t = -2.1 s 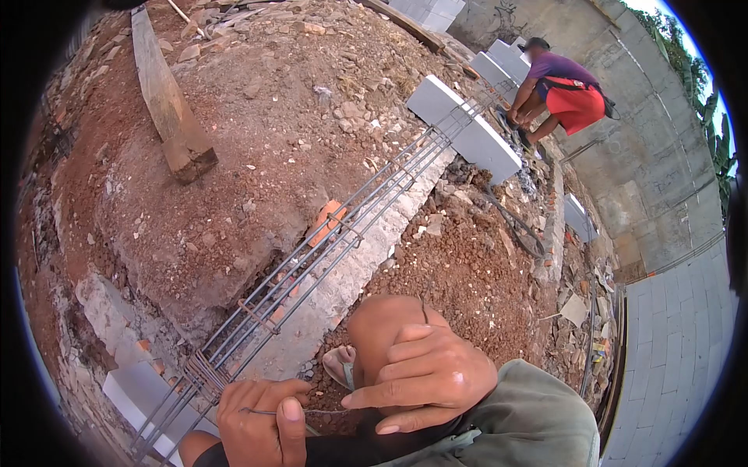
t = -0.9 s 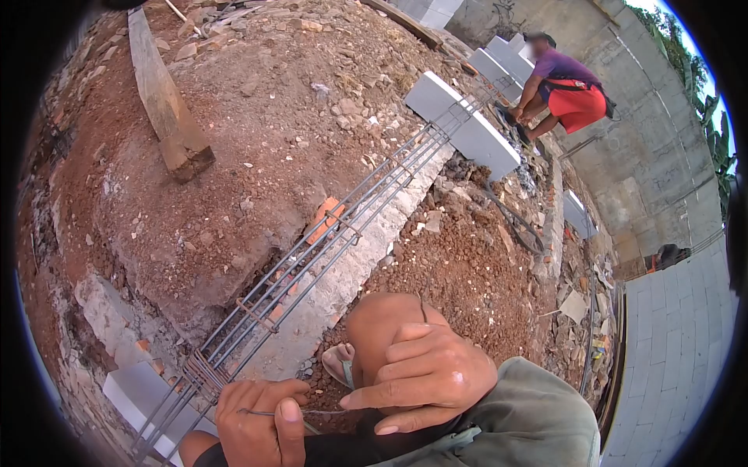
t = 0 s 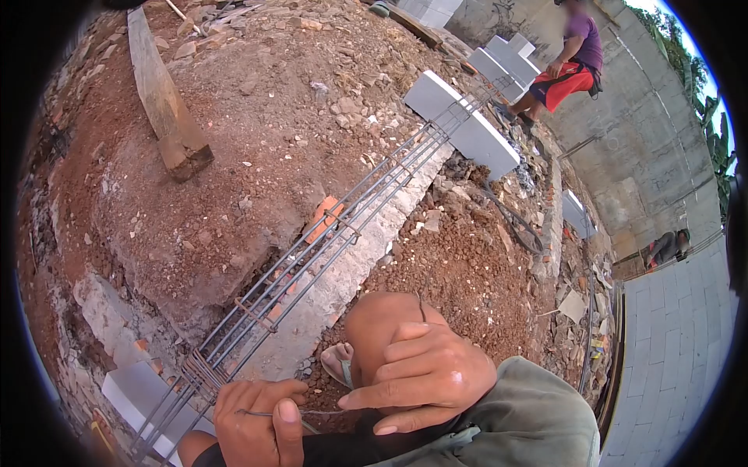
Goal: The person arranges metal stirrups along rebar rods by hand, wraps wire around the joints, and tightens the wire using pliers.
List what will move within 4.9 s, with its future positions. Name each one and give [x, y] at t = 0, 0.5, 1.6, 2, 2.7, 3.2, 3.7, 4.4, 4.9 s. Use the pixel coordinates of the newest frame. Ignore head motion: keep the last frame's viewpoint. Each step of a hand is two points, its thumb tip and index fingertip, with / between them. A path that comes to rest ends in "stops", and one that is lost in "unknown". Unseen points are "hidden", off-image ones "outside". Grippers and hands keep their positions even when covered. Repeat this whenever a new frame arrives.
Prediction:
thin tie wire: [323, 412] [323, 413] [324, 414] [325, 413] [327, 413] [329, 414] [334, 419] [297, 378] [289, 282]
rebar cage with stirrups: [331, 236] [331, 236] [331, 236] [331, 236] [331, 236] [331, 236] [331, 236] [331, 236] [273, 294]
left hand: [288, 394]/[299, 396] [288, 398]/[298, 389] [290, 400]/[299, 390] [289, 400]/[300, 390] [294, 398]/[301, 387] [249, 408]/[276, 394] [256, 428]/[271, 424] [284, 399]/[262, 384] [237, 292]/[233, 288]
right hand: [376, 428]/[349, 395] [377, 430]/[349, 395] [378, 429]/[352, 398] [382, 430]/[354, 395] [381, 427]/[354, 394] [383, 430]/[356, 396] [387, 411]/[372, 395] [343, 360]/[337, 362] [316, 279]/[303, 274]

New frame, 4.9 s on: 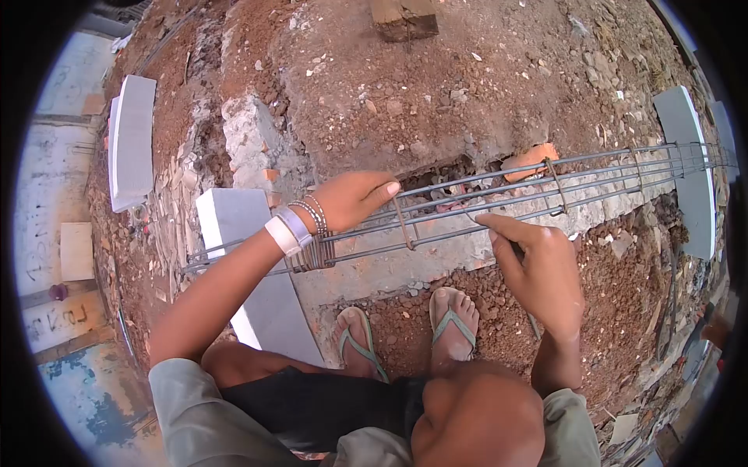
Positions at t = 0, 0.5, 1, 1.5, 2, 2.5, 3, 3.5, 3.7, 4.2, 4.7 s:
thin tie wire: [465, 214] [442, 206] [425, 206] [415, 193] [402, 198] [397, 200] [409, 199] [405, 194] [401, 187] stops
rebar cage with stirrups: [438, 210] [434, 212] [426, 215] [420, 215] [411, 217] [412, 217] [416, 214] [417, 210] stops
left hand: [399, 186]/[398, 177] [403, 185]/[387, 198] [407, 184]/[396, 198] [406, 186]/[403, 190] [399, 189]/[393, 184] [392, 197]/[392, 203] [392, 206]/[376, 193] [395, 181]/[395, 198] [390, 177]/[391, 191] [395, 174]/[393, 180] [389, 175]/[392, 180]
right hand: [500, 237]/[490, 219] [469, 223]/[463, 213] [441, 225]/[437, 216] [415, 210]/[420, 202] [393, 214]/[413, 210] [394, 210]/[415, 218] [416, 214]/[425, 208] [422, 213]/[418, 212] [420, 199]/[419, 201] [413, 197]/[429, 200] [420, 197]/[425, 195]

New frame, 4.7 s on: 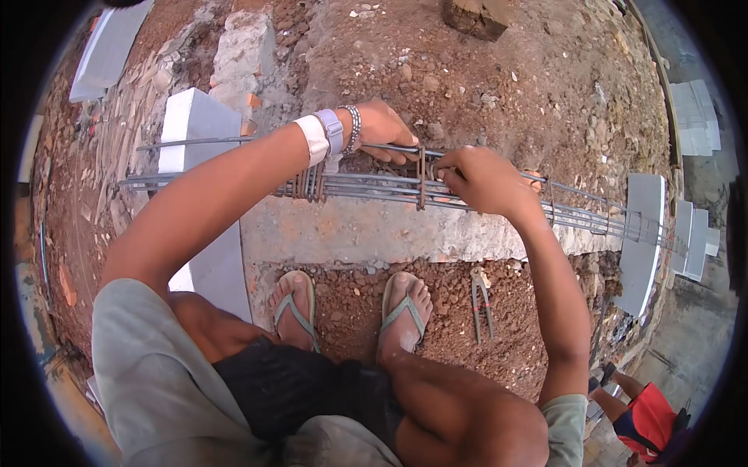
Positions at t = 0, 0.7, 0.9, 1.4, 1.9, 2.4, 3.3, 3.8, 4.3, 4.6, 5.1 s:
thin tie wire: [429, 160] [441, 151] [422, 146] [419, 147] [417, 149] [423, 148] [431, 153] [426, 151] [424, 134] [423, 118] [426, 137]
left hand: [416, 142]/[410, 149] [417, 143]/[412, 148] [416, 140]/[412, 146] [416, 147]/[411, 154] [415, 148]/[411, 156] [416, 147]/[414, 153] [424, 134]/[422, 133] stops
right hand: [447, 175]/[446, 175] [458, 152]/[465, 146] [423, 154]/[415, 149] [436, 148]/[426, 142] [411, 146]/[431, 158] [421, 150]/[433, 161] [453, 175]/[450, 170] [443, 166]/[441, 166] [432, 132]/[432, 123] [421, 99]/[411, 88] [477, 319]/[499, 302]

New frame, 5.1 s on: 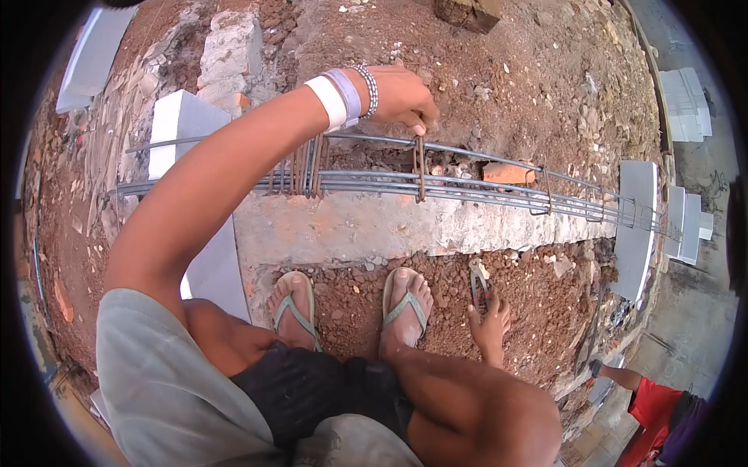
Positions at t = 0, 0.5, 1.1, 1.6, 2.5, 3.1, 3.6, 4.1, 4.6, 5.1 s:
metal pliers: [479, 288] [487, 302] [477, 255] [538, 96] [456, 62] [437, 72] [457, 81] [461, 60] [501, 86] hidden
left hand: [419, 134]/[415, 124] [422, 143]/[410, 124] [422, 140]/[406, 124] [397, 123]/[396, 111] [399, 109]/[398, 100] [459, 108]/[437, 88] [470, 114]/[457, 116] [472, 91]/[458, 90] [499, 122]/[479, 116] unknown
right hand: [478, 310]/[498, 293] [493, 320]/[507, 308] [485, 247]/[480, 245] [553, 82]/[558, 38] [445, 28]/[455, 30] [465, 3]/[419, 14] [511, 17]/[465, 15] outside/[459, 7] [545, 43]/[526, 42] unknown

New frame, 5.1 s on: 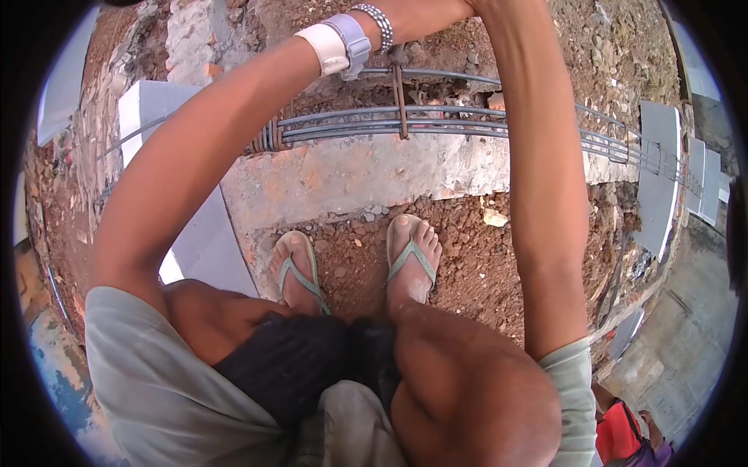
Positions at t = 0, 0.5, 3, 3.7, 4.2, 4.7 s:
metal pliers: hidden hidden hidden [507, 26] [486, 36] [611, 119]

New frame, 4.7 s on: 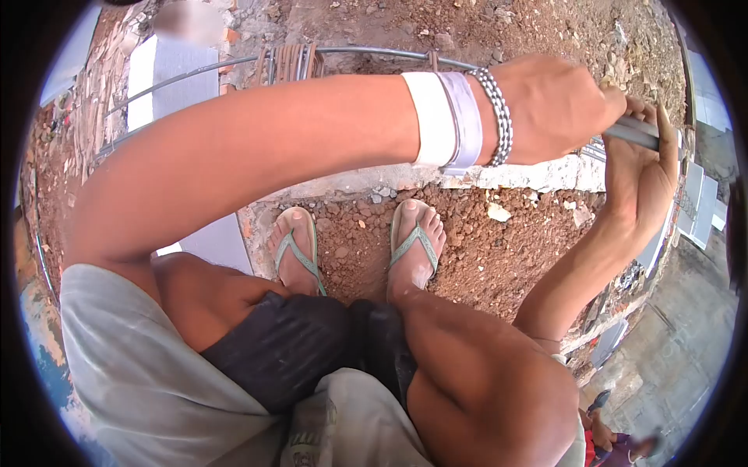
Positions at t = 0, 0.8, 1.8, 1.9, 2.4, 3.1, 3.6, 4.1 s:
thin tie wire: hidden hidden hidden hidden hidden [450, 213] [398, 172] [450, 163]
metal pliers: [625, 128] [493, 226] [472, 210] [472, 211] [481, 218] [494, 231] hidden hidden
left hand: [578, 127]/[584, 108] [453, 217]/[466, 208] [453, 223]/[417, 227] [456, 230]/[416, 232] [464, 243]/[423, 227] [247, 158]/[247, 133] [196, 211]/[154, 201] [199, 211]/[150, 207]
right hand: [660, 119]/[651, 113] [532, 224]/[529, 239] [458, 243]/[449, 227] [457, 247]/[449, 236] [456, 251]/[453, 249] [444, 243]/[446, 232] [409, 219]/[423, 208] [433, 197]/[443, 203]

